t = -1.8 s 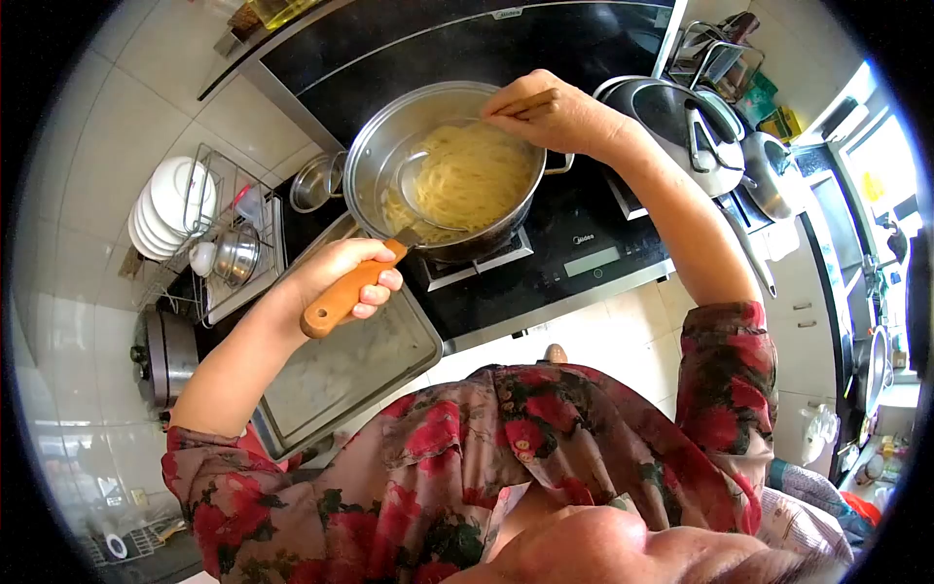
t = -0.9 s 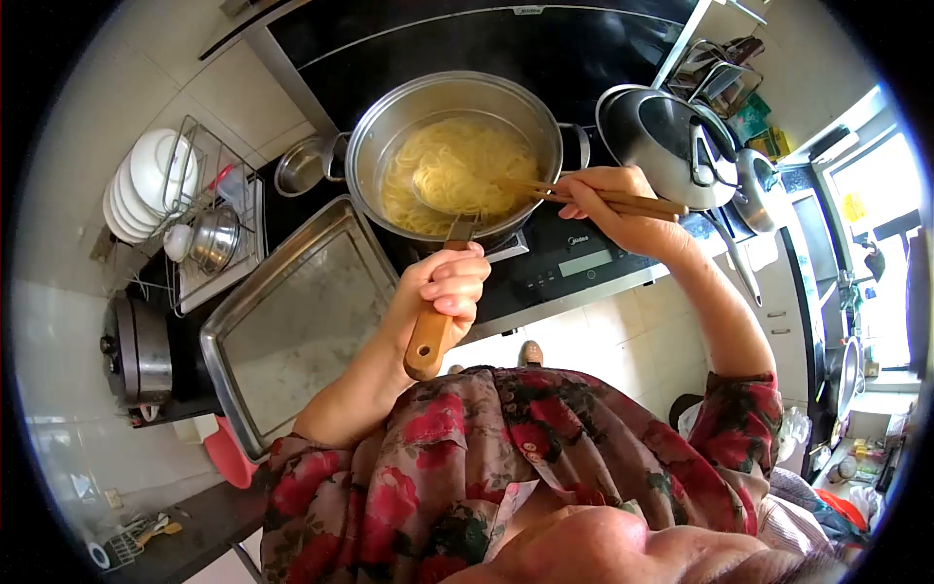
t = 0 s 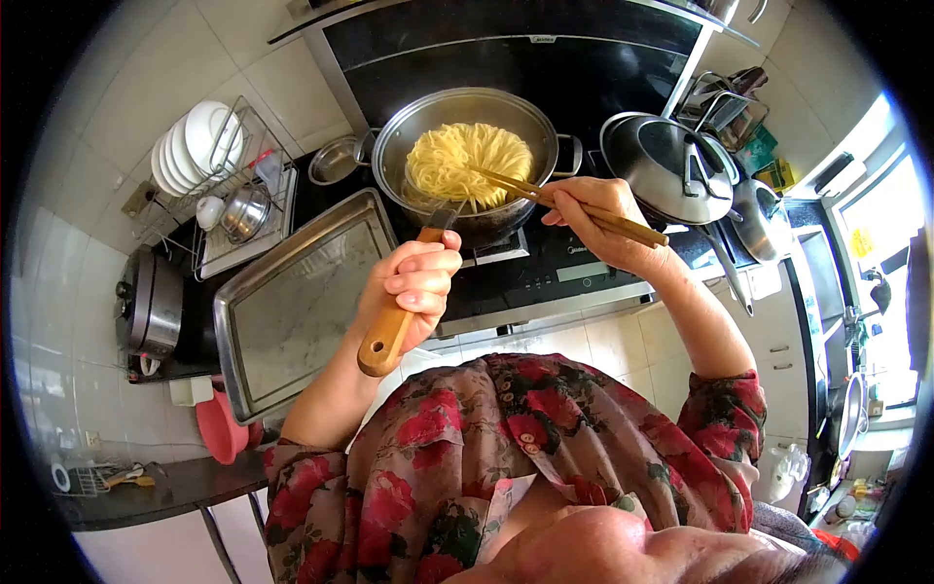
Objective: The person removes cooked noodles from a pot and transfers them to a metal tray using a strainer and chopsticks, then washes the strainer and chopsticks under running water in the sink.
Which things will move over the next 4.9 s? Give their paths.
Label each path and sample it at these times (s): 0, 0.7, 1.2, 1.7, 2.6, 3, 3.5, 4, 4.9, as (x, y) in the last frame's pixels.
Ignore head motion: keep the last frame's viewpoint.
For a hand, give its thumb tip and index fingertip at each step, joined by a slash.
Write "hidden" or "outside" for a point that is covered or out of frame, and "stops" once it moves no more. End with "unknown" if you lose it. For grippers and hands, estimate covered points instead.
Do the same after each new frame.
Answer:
mesh strainer with wooden handle: (442, 219) (416, 210) (365, 202) (342, 200) (415, 207) (300, 244) (83, 471) (163, 424) (147, 380)
pair of wooden chopsticks: (562, 203) (550, 190) (520, 181) (549, 160) (578, 171) (541, 163) (133, 578) (224, 408) (341, 363)
bunch of yellow noodles: (467, 161) (461, 151) (460, 134) (451, 113) (455, 131) (441, 111) (261, 218) (234, 323) (274, 337)
left hand: (433, 246)/(444, 235) (402, 237)/(415, 225) (338, 218)/(356, 207) (310, 218)/(337, 202) (392, 223)/(411, 214) (252, 259)/(292, 238) (64, 425)/(71, 403) (172, 437)/(174, 434) (167, 432)/(165, 412)
right hand: (558, 196)/(550, 196) (545, 183)/(535, 180) (490, 174)/(488, 161) (513, 150)/(505, 135) (555, 163)/(542, 153) (518, 152)/(498, 141) (62, 408)/(86, 363) (214, 408)/(223, 403) (370, 405)/(371, 359)

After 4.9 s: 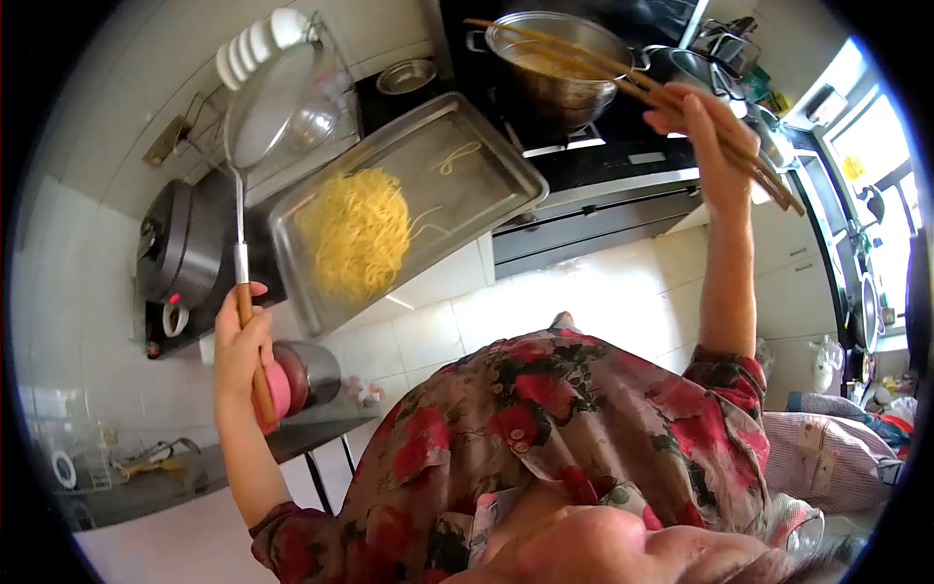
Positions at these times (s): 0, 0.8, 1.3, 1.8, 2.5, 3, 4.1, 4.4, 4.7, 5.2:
mesh strainer with wooden handle: (241, 241) (517, 32) (548, 37) (563, 13) (585, 55) (601, 54) (602, 50) (609, 37) (622, 28) (631, 6)
pair of wooden chopsticks: (642, 91) (609, 17) (649, 17) (622, 5) (672, 0) outside (673, 53) (682, 47) (692, 43) (703, 30)
bunch of yellow noodles: (552, 61) (552, 61) (552, 61) (580, 72) (599, 57) (589, 62) (590, 44) (594, 28) (607, 18) outside
left hand: (264, 315)/(261, 289) (512, 55)/(504, 54) (546, 44)/(534, 45) (554, 7)/(540, 11) (576, 43)/(582, 67) (595, 49)/(605, 69) (599, 63)/(614, 59) (602, 47)/(621, 47) (612, 38)/(634, 37) (617, 13)/(643, 18)
right hand: (689, 100)/(670, 84) (602, 9)/(599, 19) (639, 15)/(635, 22) (616, 4)/(619, 8) outside outside/(619, 2) (666, 47)/(660, 52) (678, 44)/(673, 44) (689, 39)/(686, 42) (700, 26)/(694, 30)

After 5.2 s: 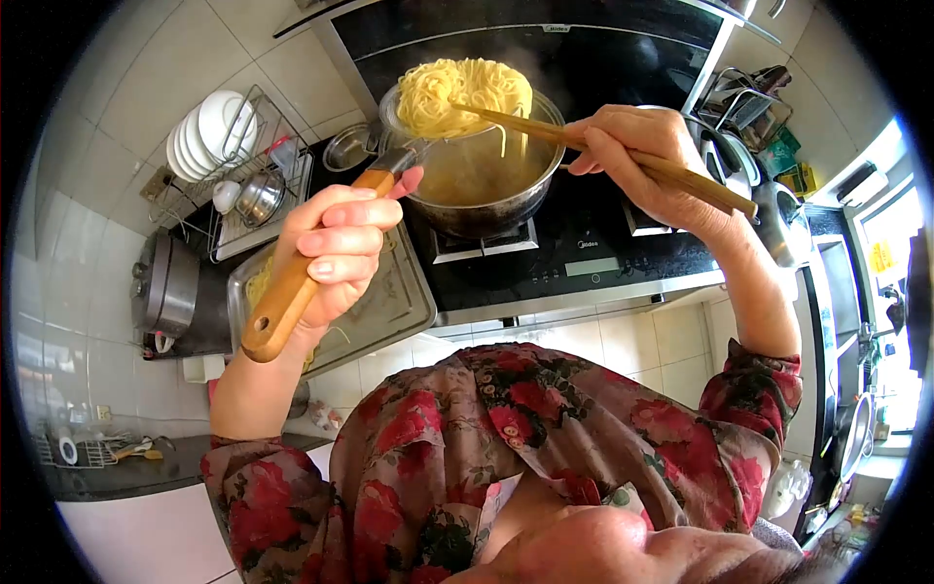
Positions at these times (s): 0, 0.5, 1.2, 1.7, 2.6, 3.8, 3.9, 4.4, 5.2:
mesh strainer with wooden handle: (398, 161) (375, 154) (368, 160) (363, 159) (228, 258) (231, 348) (229, 347) (222, 326) (362, 205)
pair of wooden chopsticks: (598, 146) (599, 133) (591, 137) (593, 132) (479, 157) (351, 328) (362, 328) (548, 164) (570, 90)
bunch of yellow noodles: (463, 96) (449, 86) (447, 89) (451, 84) (397, 70) (370, 280) stops
left hand: (363, 192)/(423, 175) (338, 187)/(407, 164) (331, 192)/(401, 171) (331, 192)/(397, 169) (214, 277)/(251, 266) (243, 385)/(240, 362) (238, 388)/(231, 359) (237, 394)/(235, 354) (340, 272)/(347, 234)
right hand: (587, 140)/(582, 146) (591, 118)/(570, 121) (582, 128)/(569, 127) (586, 125)/(573, 123) (481, 150)/(470, 135) (343, 323)/(350, 316) (351, 323)/(359, 311) (522, 149)/(528, 144) (533, 98)/(539, 112)

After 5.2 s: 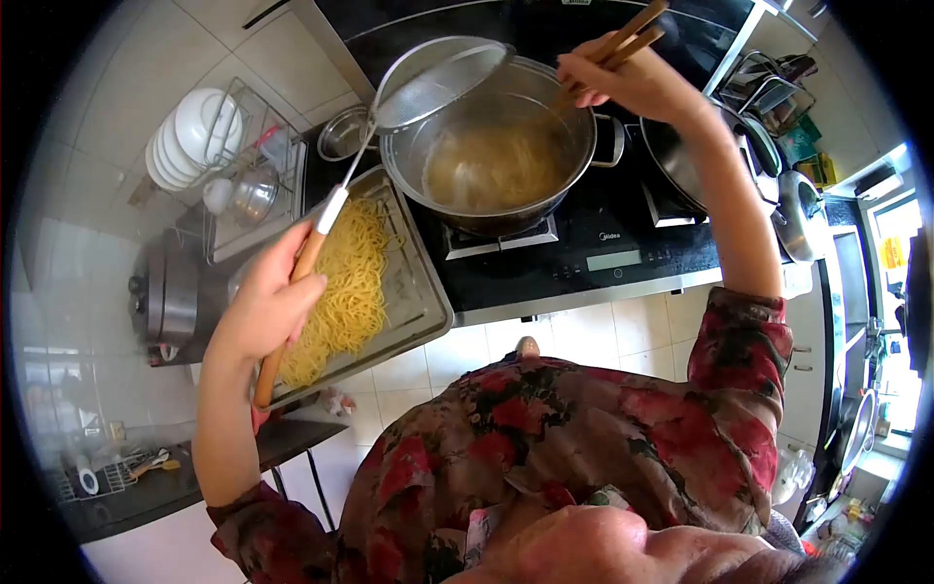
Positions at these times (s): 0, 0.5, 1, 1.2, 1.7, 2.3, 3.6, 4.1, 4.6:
mesh strainer with wooden handle: (343, 190) (429, 163) (441, 144) (432, 134) (409, 158) (436, 184) (438, 163) (467, 179) (498, 177)
pair of wooden chopsticks: (606, 61) (610, 117) (580, 110) (617, 83) (587, 76) (584, 74) (631, 106) (621, 149) (627, 170)
small bunch of yellow noodles: (493, 165) (493, 165) (493, 165) (493, 165) (508, 173) (502, 164) (498, 162) (499, 162) (512, 150)
left hand: (320, 278)/(324, 227) (406, 198)/(408, 157) (399, 173)/(417, 142) (395, 155)/(388, 158) (384, 150)/(374, 165) (411, 183)/(410, 198) (416, 161)/(403, 181) (451, 185)/(454, 205) (473, 200)/(479, 212)
right hand: (563, 66)/(564, 83) (579, 120)/(576, 131) (554, 118)/(558, 117) (580, 89)/(589, 108) (565, 84)/(578, 97) (560, 73)/(556, 76) (602, 105)/(596, 111) (592, 151)/(591, 151) (605, 172)/(607, 174)

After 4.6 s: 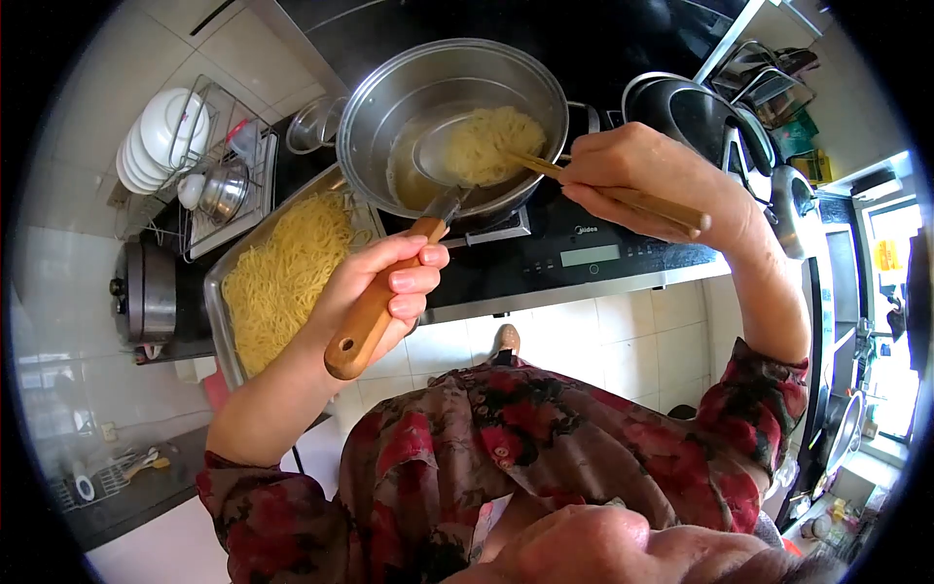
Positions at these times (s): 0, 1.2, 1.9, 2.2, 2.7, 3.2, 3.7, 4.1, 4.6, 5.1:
mesh strainer with wooden handle: (445, 204) (195, 313) (211, 333) (158, 375) (136, 441) (199, 374) (206, 357) (240, 319) (257, 278) (246, 286)
pair of wooden chopsticks: (601, 188) (436, 305) (452, 326) (292, 417) (164, 467) (234, 405) (479, 242) (502, 121) (538, 132) (508, 158)
small bunch of yellow noodles: (492, 145) (435, 52) (443, 78) (420, 40) (246, 139) (319, 223) stops
left hand: (417, 233)/(424, 246) (182, 321)/(194, 336) (192, 336)/(204, 351) (144, 368)/(156, 382) (137, 465)/(150, 447) (219, 426)/(208, 399) (237, 418)/(233, 400) (279, 402)/(273, 378) (279, 370)/(276, 342) (263, 373)/(263, 346)
right hand: (574, 192)/(577, 192) (412, 335)/(427, 277) (428, 343)/(429, 306) (289, 439)/(301, 374) (174, 477)/(161, 446) (237, 417)/(230, 395) (455, 237)/(463, 225) (495, 120)/(493, 117) (531, 137)/(530, 135) (493, 161)/(492, 155)

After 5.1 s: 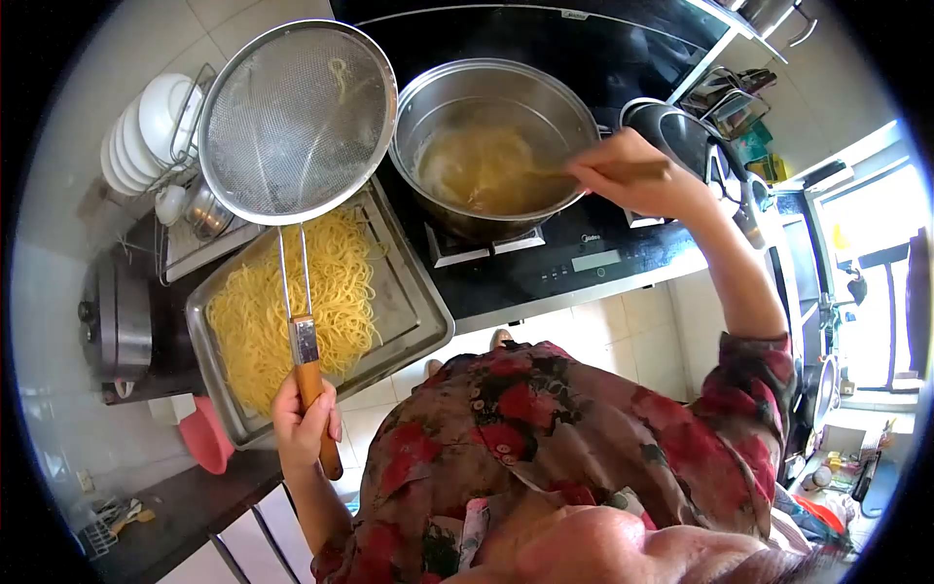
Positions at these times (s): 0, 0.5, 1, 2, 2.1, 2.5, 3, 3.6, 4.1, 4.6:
mesh strainer with wooden handle: (298, 292) (308, 281) (300, 282) (315, 264) (321, 266) (312, 279) (314, 278) (317, 272) (382, 182) (451, 155)
pair of wooden chopsticks: (591, 171) (557, 140) (586, 157) (638, 115) (611, 106) (620, 140) (553, 115) (574, 129) (644, 149) (644, 136)
left hand: (325, 393)/(320, 362) (330, 385)/(322, 341) (325, 391)/(317, 347) (325, 379)/(323, 343) (331, 380)/(328, 344) (329, 392)/(325, 357) (329, 392)/(325, 353) (327, 384)/(324, 341) (356, 272)/(349, 229) (421, 195)/(417, 166)
right hand: (580, 172)/(575, 168) (546, 139)/(540, 138) (581, 158)/(575, 163) (652, 104)/(639, 102) (613, 90)/(604, 92) (620, 122)/(609, 134) (555, 94)/(540, 107) (558, 135)/(553, 130) (631, 145)/(619, 143) (622, 138)/(614, 139)

